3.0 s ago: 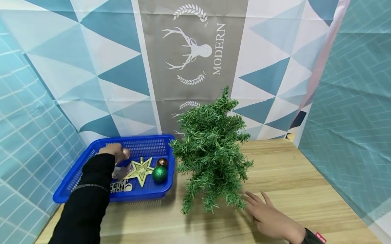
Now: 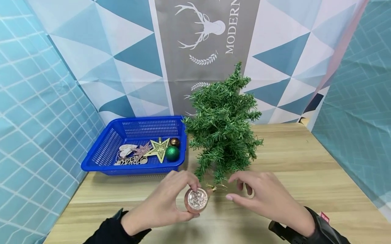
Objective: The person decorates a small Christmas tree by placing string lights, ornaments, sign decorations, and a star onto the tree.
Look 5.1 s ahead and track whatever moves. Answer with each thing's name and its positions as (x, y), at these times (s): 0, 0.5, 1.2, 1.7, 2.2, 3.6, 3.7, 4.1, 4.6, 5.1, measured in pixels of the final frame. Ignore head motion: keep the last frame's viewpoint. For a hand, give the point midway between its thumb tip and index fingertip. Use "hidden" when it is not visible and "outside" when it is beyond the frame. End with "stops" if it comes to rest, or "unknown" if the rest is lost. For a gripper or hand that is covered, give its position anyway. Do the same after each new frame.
rose gold teardrop ornament: (197, 199) (206, 209) (223, 187) (225, 152) (225, 151) (230, 152) stops
green glitter ball ornament: (172, 154) (172, 154) (172, 154) (172, 154) (172, 154) (172, 154) (172, 154) (171, 153) (164, 136) (170, 149)
left hand: (194, 206) (210, 212) (230, 167) (222, 131) (222, 130) (165, 149) (167, 150) (170, 150) (163, 136) (172, 150)
right hand: (226, 191) (229, 194) (231, 164) (237, 129) (237, 127) (264, 158) (265, 160) (265, 164) (258, 167) (239, 167)

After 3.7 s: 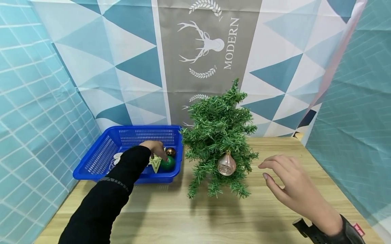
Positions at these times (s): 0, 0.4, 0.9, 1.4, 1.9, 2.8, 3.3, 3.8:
green glitter ball ornament: (168, 163) (167, 162) (161, 145) (167, 159) (195, 186) (203, 199) (199, 213) (214, 226)
left hand: (162, 159) (165, 159) (160, 145) (169, 159) (189, 176) (202, 205) (199, 219) (205, 229)
right hand: (260, 172) (260, 177) (254, 179) (235, 179) (209, 186) (214, 200) (223, 204) (214, 215)

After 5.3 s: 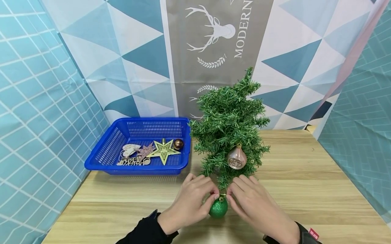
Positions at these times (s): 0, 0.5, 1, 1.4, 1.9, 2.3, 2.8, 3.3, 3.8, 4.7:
green glitter ball ornament: (218, 207) (219, 196) (222, 190) (221, 190) (222, 192) stops
shiny copper ball ornament: (178, 144) (178, 144) (178, 144) (178, 144) (178, 144) (178, 144) (178, 144) (180, 144) (175, 138) (171, 148)
left hand: (215, 198) (215, 185) (215, 174) (214, 176) (214, 179) (186, 156) (165, 125) (174, 145) (173, 143) (170, 151)
right hand: (225, 197) (227, 186) (228, 177) (228, 179) (228, 183) (233, 189) (244, 189) (253, 193) (250, 194) (235, 197)

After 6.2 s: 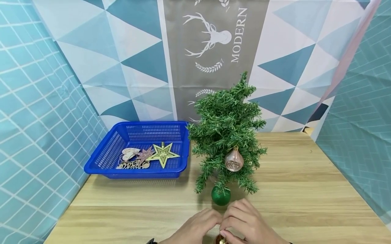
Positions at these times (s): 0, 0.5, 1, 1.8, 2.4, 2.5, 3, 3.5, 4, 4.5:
shiny copper ball ornament: (222, 240) (233, 237) (227, 223) (219, 143) (214, 143) (213, 140) (213, 143) stops
left hand: (224, 239) (226, 226) (225, 209) (216, 120) (219, 123) (219, 123) (196, 165) (186, 205) (192, 188) (193, 195)
right hand: (219, 233) (226, 226) (228, 207) (234, 126) (233, 128) (232, 129) (254, 172) (240, 211) (228, 198) (232, 206)

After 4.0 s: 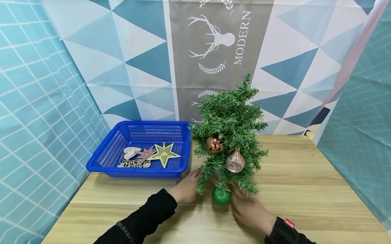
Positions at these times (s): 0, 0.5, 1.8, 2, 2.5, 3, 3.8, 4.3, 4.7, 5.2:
left hand: (193, 188) (194, 195) (214, 209) (217, 205) (206, 201) (207, 207) (216, 206) unknown
right hand: (228, 199) (232, 207) (231, 199) (232, 196) (230, 211) (233, 208) (235, 197) (235, 193) stops

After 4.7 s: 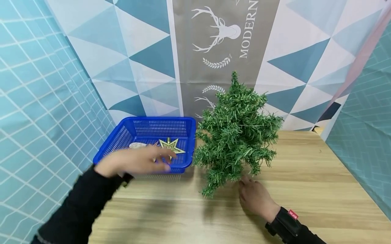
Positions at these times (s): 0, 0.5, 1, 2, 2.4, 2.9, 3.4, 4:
pink glitter star ornament: (151, 149) (151, 149) (154, 148) (149, 151) (145, 154) (196, 212) (213, 231) (228, 230)
left hand: (170, 167) (137, 139) (147, 150) unknown
right hand: (238, 188) (238, 189) (238, 191) (237, 189) (244, 202) (214, 213) (231, 222) (225, 214)

